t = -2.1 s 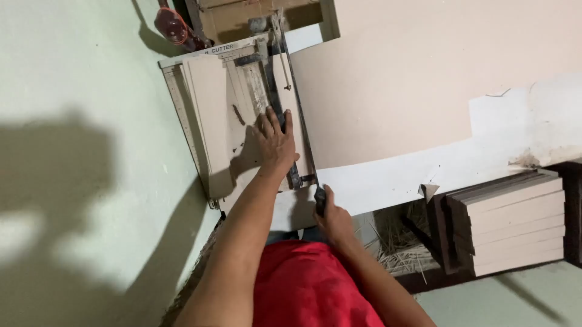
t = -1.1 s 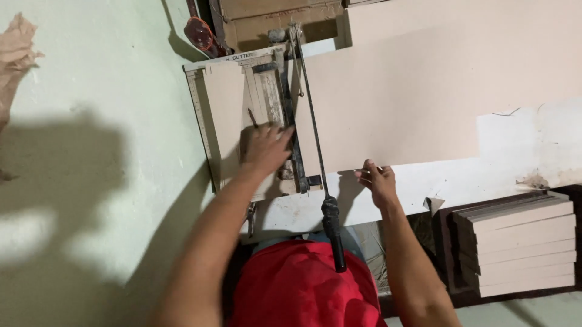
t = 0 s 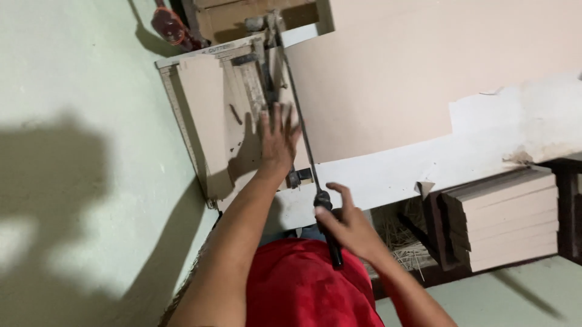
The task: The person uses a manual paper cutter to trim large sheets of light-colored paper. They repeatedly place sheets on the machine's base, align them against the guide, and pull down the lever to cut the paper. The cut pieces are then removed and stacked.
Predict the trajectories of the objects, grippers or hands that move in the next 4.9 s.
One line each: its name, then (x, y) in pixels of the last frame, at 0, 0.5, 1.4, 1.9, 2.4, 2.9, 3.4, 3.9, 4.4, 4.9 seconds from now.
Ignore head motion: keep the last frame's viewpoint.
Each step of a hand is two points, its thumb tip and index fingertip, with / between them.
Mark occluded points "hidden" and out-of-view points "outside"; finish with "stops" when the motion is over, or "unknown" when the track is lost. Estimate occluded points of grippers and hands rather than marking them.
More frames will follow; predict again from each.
paper cutter blade lever with black handle: (309, 153) (309, 156) (303, 143) (301, 137) (311, 155) (311, 155) (311, 155) (307, 136) (311, 146) (309, 155)
beige paper sheet: (368, 95) (372, 98) (353, 93) (359, 95) (359, 95) (355, 106) (350, 100) (356, 99) (356, 99) (355, 92)
beige paper strip: (287, 107) (222, 116) hidden hidden hidden hidden hidden hidden hidden hidden
beige paper strip: hidden hidden hidden (286, 107) (282, 122) (213, 119) hidden hidden hidden hidden
beige paper strip: hidden hidden hidden hidden hidden hidden hidden (293, 109) (291, 111) (220, 113)
left hand: (293, 153)/(296, 120) (238, 171)/(238, 174) (293, 155)/(279, 110) (293, 153)/(282, 111) (299, 171)/(294, 174) (255, 160)/(257, 152) (293, 150)/(281, 113) (294, 153)/(282, 111) (298, 154)/(296, 118) (255, 172)/(254, 174)
right hand: (314, 213)/(326, 192) (382, 145)/(383, 157) (300, 227)/(322, 185) (319, 210)/(323, 182) (352, 179)/(353, 175) (365, 156)/(365, 163) (342, 163)/(341, 173) (318, 213)/(325, 184) (322, 233)/(334, 190) (308, 174)/(304, 155)

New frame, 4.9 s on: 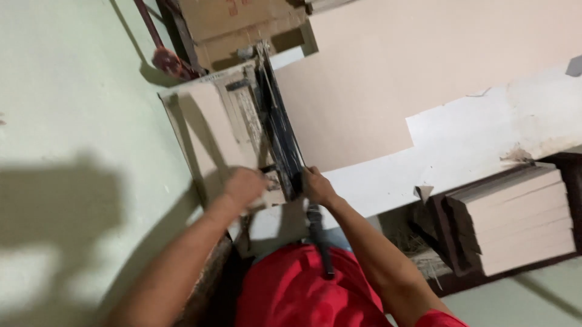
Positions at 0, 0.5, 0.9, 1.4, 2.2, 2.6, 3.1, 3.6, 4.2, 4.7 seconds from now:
beige paper sheet: (344, 107) (348, 113) (331, 117) (326, 115) (334, 115) (335, 123) (319, 120) stops
beige paper strip: hidden hidden hidden hidden (281, 135) (206, 146) hidden hidden hidden hidden
beige paper strip: hidden hidden hidden hidden hidden hidden hidden hidden (278, 130) (252, 144)
left hand: (254, 189)/(254, 191) (232, 182)/(233, 181) (274, 170)/(273, 147) (291, 173)/(276, 134) (285, 160)/(284, 161) (231, 197)/(230, 192) (289, 168)/(277, 139) (289, 171)/(276, 135) (289, 170)/(277, 133) (282, 194)/(281, 198)
right hand: (306, 187)/(302, 170) (370, 156)/(370, 168) (345, 169)/(345, 174) (319, 198)/(322, 189) (329, 212)/(326, 203) (369, 161)/(370, 170) (342, 168)/(339, 176) (300, 233)/(315, 201) (310, 221)/(317, 201) (359, 163)/(373, 144)

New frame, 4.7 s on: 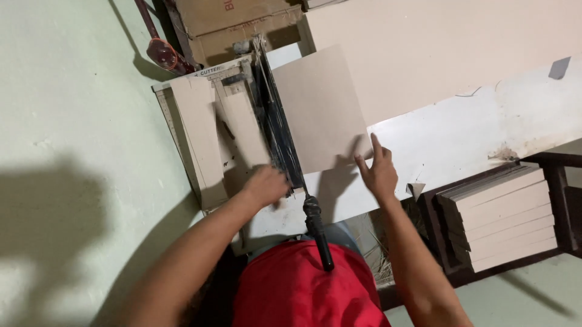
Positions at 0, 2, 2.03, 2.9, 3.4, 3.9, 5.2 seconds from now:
beige paper sheet: (323, 109) (323, 109) (323, 109) (302, 113) (305, 115) (308, 114) (296, 120)
left hand: (277, 185)/(276, 189) (281, 183)/(279, 193) (275, 186)/(274, 194) (292, 161)/(272, 129) (292, 165)/(275, 127) (284, 152)/(290, 149) (282, 161)/(272, 124)
right hand: (355, 154)/(369, 136) (343, 163)/(358, 145) (342, 160)/(361, 140) (340, 161)/(341, 141) (309, 220)/(313, 191) (314, 195)/(316, 180) (321, 165)/(325, 149)

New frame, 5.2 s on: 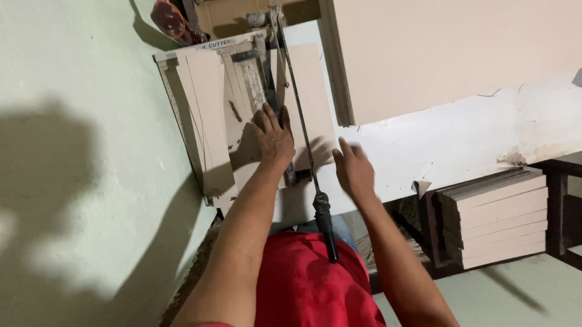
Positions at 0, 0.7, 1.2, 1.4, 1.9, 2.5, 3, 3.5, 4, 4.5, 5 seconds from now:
paper cutter blade lever with black handle: (308, 150) (304, 133) (307, 152) (307, 152) (307, 152) (307, 152) (306, 133) (307, 141) (308, 151) stops
beige paper sheet: (307, 107) (316, 106) (316, 106) (313, 99) (318, 117) (298, 108) (311, 105) (311, 105) (309, 100) (316, 115) (291, 110)
beige paper strip: hidden (290, 103) (287, 116) (249, 124) (216, 113) hidden hidden hidden hidden hidden hidden
beige paper strip: hidden hidden hidden hidden hidden hidden (290, 104) (289, 105) (243, 117) (212, 113) hidden
left hand: (290, 150)/(282, 110) (292, 151)/(283, 108) (289, 143)/(290, 141) (269, 175)/(269, 180) (263, 156)/(263, 147) (295, 153)/(283, 114) (296, 154)/(285, 111) (297, 152)/(290, 113) (266, 182)/(265, 186) (234, 149)/(229, 134) (288, 143)/(285, 114)
right hand: (332, 159)/(337, 142) (312, 203)/(320, 181) (327, 183)/(328, 175) (322, 150)/(344, 130) (333, 146)/(332, 135) (319, 142)/(322, 125) (310, 200)/(319, 185) (308, 207)/(320, 188) (314, 149)/(327, 142) (321, 155)/(320, 146) (311, 143)/(304, 132)

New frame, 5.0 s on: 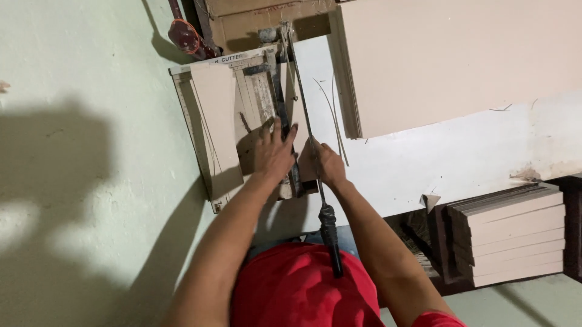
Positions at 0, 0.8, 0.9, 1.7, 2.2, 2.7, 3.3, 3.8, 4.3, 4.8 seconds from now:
paper cutter blade lever with black handle: (316, 163) (310, 148) (311, 145) (317, 168) stops
beige paper sheet: (299, 123) (297, 121) (298, 120) (287, 139) hidden hidden hidden hidden hidden hidden
large beige paper sheet: (459, 59) (459, 59) (459, 59) (459, 59) (459, 59) (459, 59) (459, 59) (558, 47) (563, 55) (479, 98)
left hand: (295, 155)/(293, 127) (300, 160)/(291, 121) (300, 160)/(291, 121) (292, 187)/(298, 182) (191, 148)/(187, 136) (262, 151)/(211, 128) (248, 158)/(200, 140) (369, 135)/(354, 105) (402, 133)/(399, 128) (264, 188)/(259, 181)
right hand: (318, 155)/(312, 144) (320, 223)/(329, 198) (322, 218)/(329, 194) (326, 257)/(330, 214) (350, 239)/(356, 207) (397, 267)/(397, 264) (406, 157)/(408, 154) (432, 112)/(424, 125) (466, 117)/(457, 137) (400, 162)/(403, 170)

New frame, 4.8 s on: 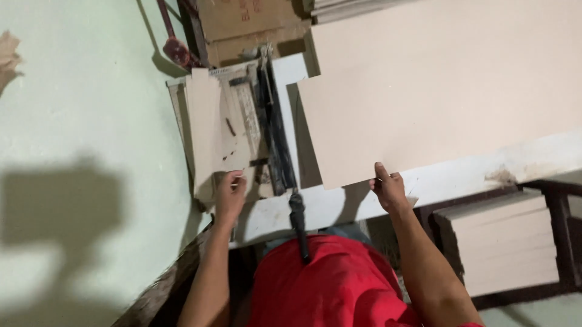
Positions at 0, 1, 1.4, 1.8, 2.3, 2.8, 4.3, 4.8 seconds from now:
paper cutter blade lever with black handle: (288, 163) (288, 163) (291, 153) (295, 152) (297, 163) stops
large beige paper sheet: (441, 104) (397, 102) (399, 105) (411, 100) (411, 100) (401, 106) (423, 109) (407, 102)
beige paper strip: hidden hidden hidden (283, 120) (256, 135) (236, 126) stops
beige paper strip: hidden hidden hidden hidden hidden hidden (254, 144) (253, 131)
left hand: (244, 179)/(241, 174) (288, 159)/(277, 127) (283, 160)/(276, 124) (284, 163)/(280, 126) (279, 185)/(278, 184) (278, 162)/(278, 135) (264, 181)/(262, 176) (286, 165)/(276, 132)
right hand: (376, 165)/(382, 175) (333, 163)/(329, 174) (289, 215)/(307, 181) (296, 219)/(307, 192) (360, 161)/(373, 171) (341, 164)/(343, 172) (378, 165)/(381, 174) (335, 170)/(334, 181)

